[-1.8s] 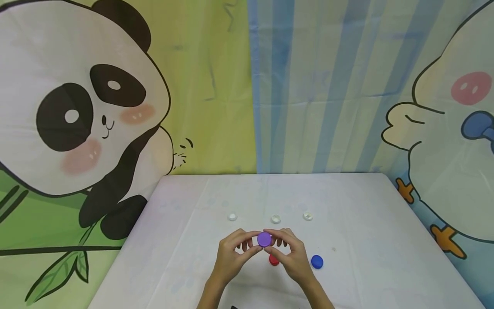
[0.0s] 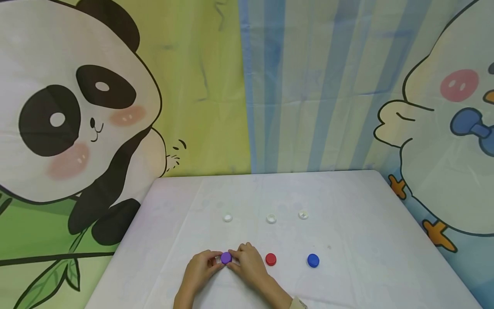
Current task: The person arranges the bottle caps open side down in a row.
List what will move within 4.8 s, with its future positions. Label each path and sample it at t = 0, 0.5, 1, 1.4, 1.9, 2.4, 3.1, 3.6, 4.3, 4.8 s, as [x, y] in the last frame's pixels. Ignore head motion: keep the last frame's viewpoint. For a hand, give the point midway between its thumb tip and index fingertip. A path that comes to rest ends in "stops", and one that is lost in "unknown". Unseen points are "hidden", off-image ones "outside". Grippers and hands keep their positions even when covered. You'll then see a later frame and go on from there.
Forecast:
plain white bottle cap: [228, 217] [228, 217] [228, 217] [228, 217] [229, 217] [230, 218] [240, 209] [263, 240] [268, 247] [270, 247]
left hand: [221, 262] [218, 262] [210, 234] [219, 215] [224, 218] [226, 219] [235, 212] [257, 241] [262, 249] [264, 249]
right hand: [225, 260] [229, 258] [232, 226] [232, 216] [230, 218] [231, 219] [242, 212] [265, 242] [268, 251] [270, 252]

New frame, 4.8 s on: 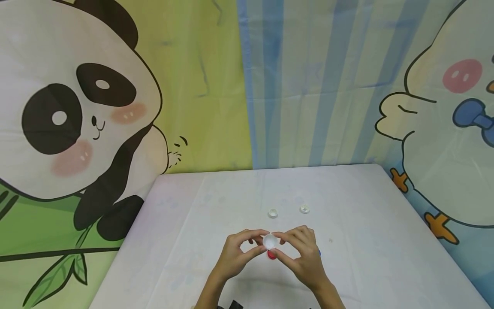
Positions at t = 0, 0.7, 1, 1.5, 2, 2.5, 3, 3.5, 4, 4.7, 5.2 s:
plain white bottle cap: [270, 241] [271, 243] [272, 242] [272, 240] [270, 236] [272, 240] [274, 242] [274, 239] [272, 240] [252, 218] [238, 204]
left hand: [265, 243] [265, 240] [267, 245] [266, 243] [265, 240] [268, 242] [269, 244] [269, 244] [268, 243] [247, 220] [235, 207]
right hand: [271, 245] [271, 245] [272, 246] [272, 244] [276, 239] [275, 241] [276, 241] [275, 242] [274, 243] [252, 220] [238, 207]

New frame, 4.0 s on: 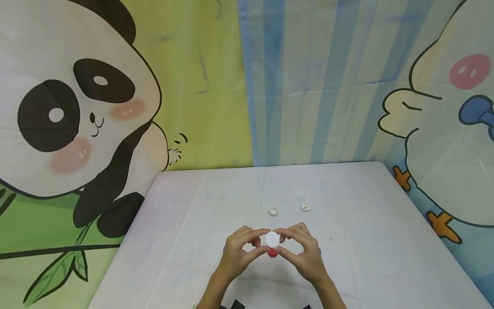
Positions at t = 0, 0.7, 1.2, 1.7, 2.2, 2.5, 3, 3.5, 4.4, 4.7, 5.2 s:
plain white bottle cap: [272, 239] [251, 216] [238, 203] [237, 207] [236, 209] stops
left hand: [267, 243] [246, 219] [234, 205] [233, 210] [232, 211] [233, 212] [231, 212] [243, 202] [268, 212] stops
right hand: [273, 242] [252, 219] [238, 205] [237, 210] [236, 212] [236, 213] [237, 211] [247, 207] [276, 210] [275, 213] [274, 214]

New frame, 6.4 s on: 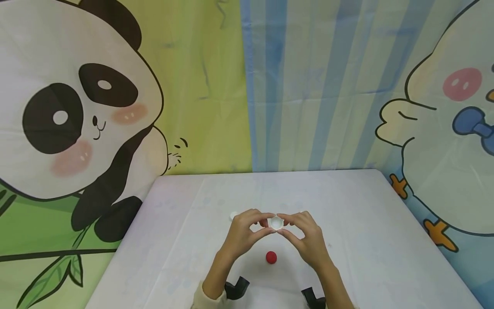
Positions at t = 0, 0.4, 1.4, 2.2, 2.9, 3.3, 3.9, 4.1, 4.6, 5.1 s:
white bottle cap with blue logo: [276, 222] [276, 228] [279, 229] [276, 228] [274, 227] [278, 231] stops
left hand: [272, 225] [272, 231] [272, 230] [271, 230] [268, 229] [272, 233] stops
right hand: [278, 226] [278, 231] [280, 233] [280, 232] [278, 237] [281, 237] stops

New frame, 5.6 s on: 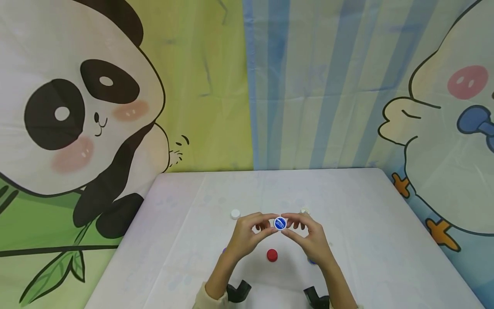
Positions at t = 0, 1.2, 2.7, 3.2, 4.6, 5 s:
white bottle cap with blue logo: [280, 223] [273, 215] hidden [274, 215] stops
white bottle cap with marked inside: [304, 211] [304, 211] [304, 211] [305, 211] [311, 201] [311, 197]
left hand: [275, 224] [270, 216] [290, 203] [301, 211] [309, 202] [308, 198]
right hand: [282, 225] [274, 217] [307, 205] [310, 212] [313, 203] [314, 199]

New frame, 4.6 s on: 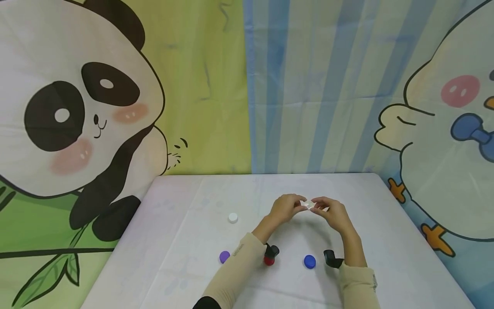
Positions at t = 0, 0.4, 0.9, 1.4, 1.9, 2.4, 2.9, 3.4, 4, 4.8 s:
white bottle cap with marked inside: [309, 204] [308, 200] [301, 213] [293, 229] [291, 233] [291, 233] [290, 233] [287, 236] stops
left hand: [306, 206] [305, 202] [297, 216] [289, 230] [286, 235] [281, 227] [284, 235] [282, 239] stops
right hand: [311, 206] [311, 203] [305, 216] [296, 232] [294, 236] stops

